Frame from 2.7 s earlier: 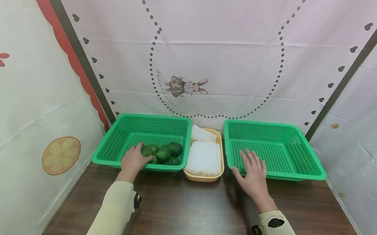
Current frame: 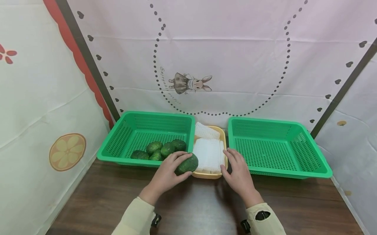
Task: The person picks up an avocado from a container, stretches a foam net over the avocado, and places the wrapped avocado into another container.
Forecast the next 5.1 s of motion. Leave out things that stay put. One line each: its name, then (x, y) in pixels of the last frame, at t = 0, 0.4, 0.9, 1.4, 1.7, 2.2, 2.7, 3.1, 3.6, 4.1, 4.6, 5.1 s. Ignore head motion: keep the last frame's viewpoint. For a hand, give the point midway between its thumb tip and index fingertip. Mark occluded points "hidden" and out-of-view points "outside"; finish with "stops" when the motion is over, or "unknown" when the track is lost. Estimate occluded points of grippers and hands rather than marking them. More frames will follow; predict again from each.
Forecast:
green avocado: (187, 164) (194, 173) (197, 185) (198, 189) (199, 189) (199, 190) (199, 187) (199, 189) stops
left hand: (184, 163) (190, 173) (193, 184) (194, 188) (195, 187) (195, 188) (195, 185) (195, 186) (194, 186) (191, 182) (183, 180) (178, 179)

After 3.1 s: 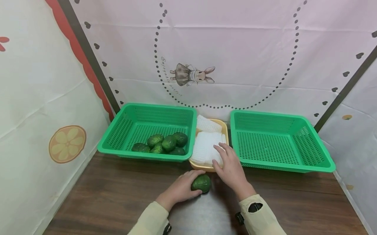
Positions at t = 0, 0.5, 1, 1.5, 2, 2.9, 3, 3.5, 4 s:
white foam net sleeve: (206, 147) (206, 147) (206, 147) (203, 144) (203, 144) (206, 144) (206, 144) (211, 147) (214, 145)
left hand: (197, 180) (196, 180) (193, 176) (184, 174) (180, 173) stops
right hand: (206, 152) (201, 153) (192, 153) (193, 153) (193, 153) (202, 145) (203, 145) (213, 145) (220, 146)

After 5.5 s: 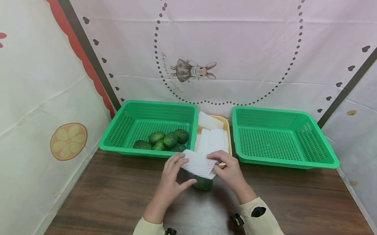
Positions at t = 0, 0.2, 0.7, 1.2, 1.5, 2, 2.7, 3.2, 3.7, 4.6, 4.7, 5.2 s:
green avocado: (202, 183) (202, 183) (202, 183) (202, 183) (202, 183) (203, 181) (205, 180) (220, 166) (223, 164) (219, 168) (217, 168) (215, 170)
white foam net sleeve: (199, 164) (197, 166) (198, 171) (196, 172) (191, 172) (188, 170) (187, 171) (194, 169) (200, 167) (203, 169) (203, 169) (201, 172)
left hand: (186, 170) (187, 170) (188, 170) (188, 170) (184, 169) (179, 168) (178, 170) (184, 169) (192, 166) (197, 168) stops
right hand: (204, 160) (201, 162) (201, 164) (199, 164) (198, 167) (196, 178) (198, 177) (214, 164) (219, 162) (212, 166) (211, 166) (210, 169)

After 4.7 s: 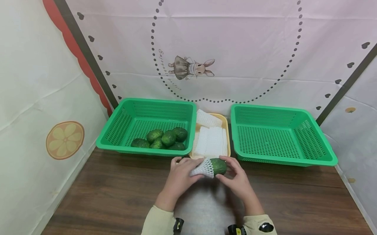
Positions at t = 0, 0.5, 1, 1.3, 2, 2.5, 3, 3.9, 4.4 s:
green avocado: (216, 166) (213, 169) (211, 170) (210, 170) (208, 171) (206, 172) (206, 174) stops
white foam net sleeve: (201, 168) (199, 170) (199, 170) (200, 170) (201, 171) (202, 173) (203, 174) (206, 173) (208, 176)
left hand: (195, 167) (196, 169) (199, 169) (200, 170) (202, 171) (203, 173) (206, 172) (201, 173) (204, 174)
right hand: (210, 165) (208, 168) (208, 168) (209, 168) (210, 171) (206, 172) (206, 171) (211, 173) (209, 176)

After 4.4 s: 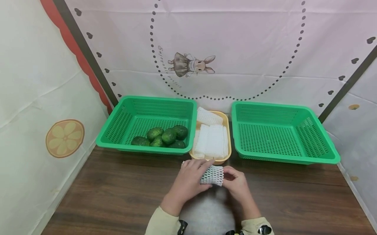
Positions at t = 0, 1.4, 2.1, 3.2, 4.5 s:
green avocado: (207, 174) (216, 175) (229, 147) (252, 127) (247, 139)
white foam net sleeve: (209, 174) (217, 177) (229, 147) (252, 125) (246, 137)
left hand: (205, 172) (210, 172) (187, 154) (183, 155) (184, 157)
right hand: (210, 174) (211, 168) (226, 147) (246, 127) (241, 139)

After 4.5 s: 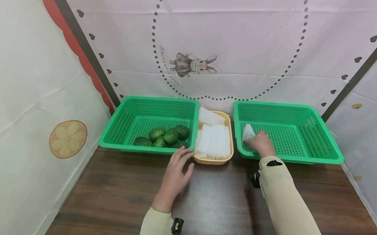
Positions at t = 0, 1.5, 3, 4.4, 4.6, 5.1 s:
green avocado: (171, 136) (171, 136) (171, 134) (171, 127) (169, 125) (167, 123)
left hand: (186, 157) (177, 150) (164, 129) (164, 125) (162, 123) (161, 121)
right hand: (243, 138) (251, 126) (226, 145) unknown

